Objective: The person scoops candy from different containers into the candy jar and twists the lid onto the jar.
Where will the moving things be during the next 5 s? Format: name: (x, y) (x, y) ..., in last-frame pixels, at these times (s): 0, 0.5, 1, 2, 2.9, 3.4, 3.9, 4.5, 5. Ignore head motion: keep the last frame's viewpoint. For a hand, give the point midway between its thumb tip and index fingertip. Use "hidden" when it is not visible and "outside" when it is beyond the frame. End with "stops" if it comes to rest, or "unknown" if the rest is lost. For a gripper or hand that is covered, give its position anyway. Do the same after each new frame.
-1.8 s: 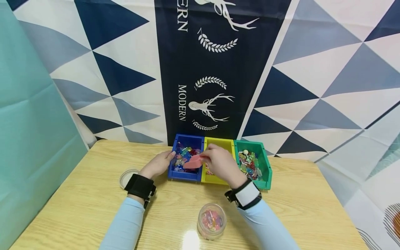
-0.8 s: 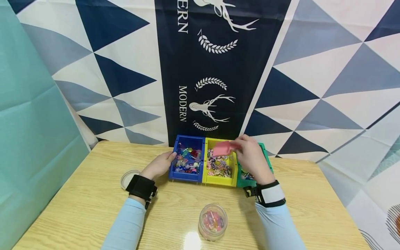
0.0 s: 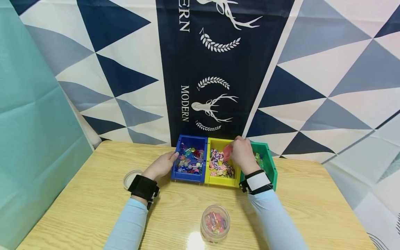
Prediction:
pink plastic scoop: (227, 152) (226, 153) (227, 153) (221, 157) (223, 159) (226, 157) (231, 155) (229, 171) (225, 204)
right hand: (237, 150) (236, 148) (236, 145) (232, 155) (235, 158) (240, 156) (249, 154) (246, 165) (240, 188)

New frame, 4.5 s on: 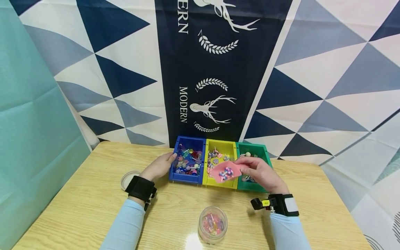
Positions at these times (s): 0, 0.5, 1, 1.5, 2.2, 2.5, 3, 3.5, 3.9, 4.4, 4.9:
pink plastic scoop: (227, 172) (222, 205) (221, 208) (222, 208) (228, 173) (229, 169) (220, 172) (219, 172) (217, 170) (216, 164) (216, 162)
right hand: (244, 166) (238, 189) (237, 193) (235, 196) (245, 169) (241, 165) (234, 168) (231, 168) (230, 169) (230, 165) (230, 163)

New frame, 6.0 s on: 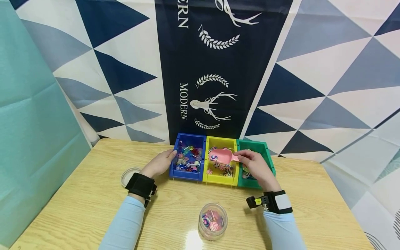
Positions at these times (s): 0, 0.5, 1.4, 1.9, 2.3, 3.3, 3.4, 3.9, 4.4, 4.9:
pink plastic scoop: (223, 156) (223, 187) (226, 181) (226, 145) (224, 151) (218, 161) (217, 161) (217, 165) (218, 164) (227, 156)
right hand: (242, 155) (240, 174) (242, 172) (240, 155) (236, 158) (234, 156) (232, 157) (236, 158) (240, 155) (253, 149)

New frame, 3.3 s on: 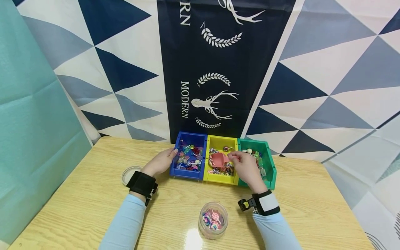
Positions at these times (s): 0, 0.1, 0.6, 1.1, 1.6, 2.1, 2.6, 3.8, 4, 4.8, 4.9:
pink plastic scoop: (219, 160) (218, 160) (218, 165) (219, 164) (228, 155) (223, 186) (224, 203) (266, 152) (264, 152) (260, 155) (258, 158)
right hand: (235, 155) (233, 156) (237, 157) (241, 154) (255, 148) (240, 164) (233, 181) (285, 145) (277, 148) (272, 150) (272, 151)

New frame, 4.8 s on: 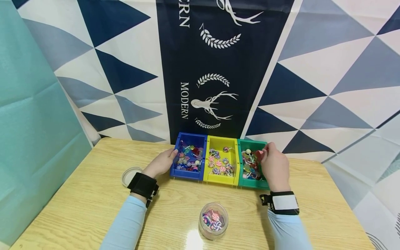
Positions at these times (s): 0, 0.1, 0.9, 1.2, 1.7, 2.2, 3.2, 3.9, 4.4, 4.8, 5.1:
pink plastic scoop: (259, 156) (258, 158) (260, 162) (258, 164) (253, 162) (257, 162) (260, 161) (256, 160) (254, 160) stops
right hand: (271, 151) (272, 152) (281, 153) (282, 154) (272, 152) (284, 153) (287, 154) (283, 152) (278, 151) (276, 152) (273, 154)

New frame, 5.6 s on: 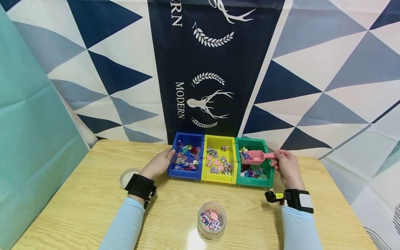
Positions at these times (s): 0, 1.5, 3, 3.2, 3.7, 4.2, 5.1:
pink plastic scoop: (255, 157) (221, 193) (259, 152) (257, 154) (256, 157) (253, 160) (253, 160)
right hand: (282, 150) (232, 168) (274, 146) (271, 147) (276, 148) stops

